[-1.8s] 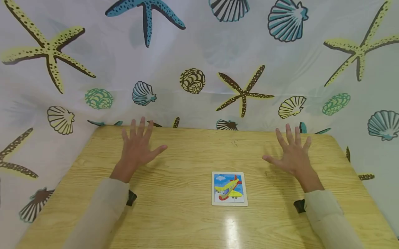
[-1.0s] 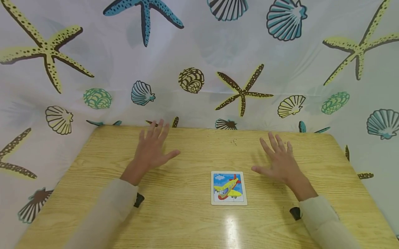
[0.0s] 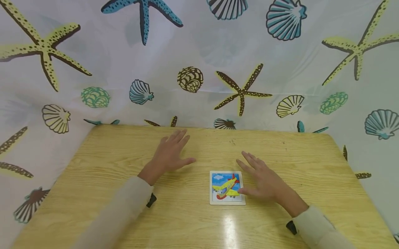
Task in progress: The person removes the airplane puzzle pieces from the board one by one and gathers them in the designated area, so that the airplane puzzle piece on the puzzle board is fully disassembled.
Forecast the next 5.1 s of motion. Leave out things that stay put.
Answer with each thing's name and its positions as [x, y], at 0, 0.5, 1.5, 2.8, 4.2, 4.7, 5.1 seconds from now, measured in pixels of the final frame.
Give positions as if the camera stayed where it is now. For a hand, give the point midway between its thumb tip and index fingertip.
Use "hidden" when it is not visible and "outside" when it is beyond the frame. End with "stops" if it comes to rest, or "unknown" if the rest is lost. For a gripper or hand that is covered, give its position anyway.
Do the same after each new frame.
left hand: [183, 145] [188, 149] [202, 166] [205, 176] stops
right hand: [224, 170] [216, 180] [211, 187] stops

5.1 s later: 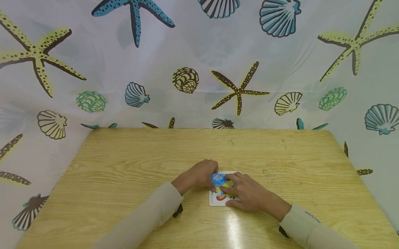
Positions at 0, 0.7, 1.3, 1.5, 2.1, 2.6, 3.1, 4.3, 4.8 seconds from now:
blue puzzle piece with white cloud: [217, 178] [217, 178] [215, 179] [210, 177] [193, 176] [178, 177] [172, 178] [167, 175] [167, 175]
left hand: [204, 177] [206, 170] [204, 168] [200, 167] [184, 166] [172, 166] [166, 167] [163, 164] [162, 163]

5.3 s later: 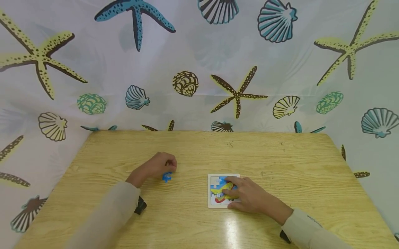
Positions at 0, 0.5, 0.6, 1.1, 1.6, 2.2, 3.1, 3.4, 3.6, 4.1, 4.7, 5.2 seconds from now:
left hand: [168, 164] [180, 165] [183, 166] [192, 166] [198, 168] [205, 174] [208, 177] stops

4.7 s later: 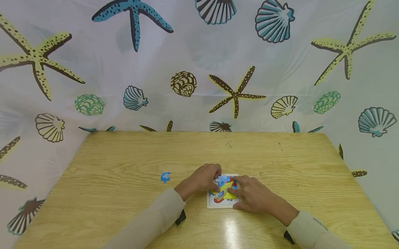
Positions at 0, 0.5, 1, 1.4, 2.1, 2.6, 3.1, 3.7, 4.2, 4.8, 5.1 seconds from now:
blue sky puzzle piece: [224, 180] [224, 179] [224, 180] [224, 180] [224, 182] [224, 182] [225, 180] [214, 173] [204, 174] [193, 174] [188, 173]
left hand: [208, 178] [209, 177] [209, 173] [209, 172] [209, 174] [210, 174] [210, 173] [201, 166] [191, 166] [182, 165] [178, 165]

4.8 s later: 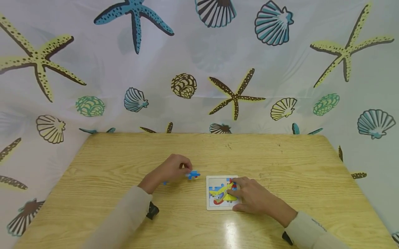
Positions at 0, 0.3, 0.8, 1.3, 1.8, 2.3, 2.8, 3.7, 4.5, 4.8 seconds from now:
blue sky puzzle piece: [193, 175] [188, 174] [182, 176] stops
left hand: [182, 166] [178, 166] [172, 168] [171, 167] [170, 168] [172, 166] [180, 166] [197, 172] [211, 175] [215, 177]

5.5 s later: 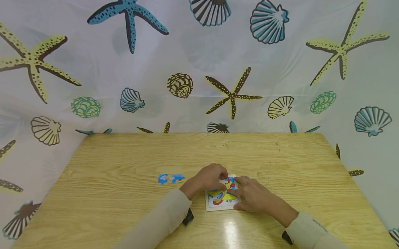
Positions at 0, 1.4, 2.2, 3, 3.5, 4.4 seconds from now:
puzzle piece with red airplane tail: [231, 182] [231, 182] [231, 181] [230, 180] [230, 181] [214, 180]
left hand: [214, 178] [214, 178] [215, 178] [215, 173] [216, 172] [201, 170]

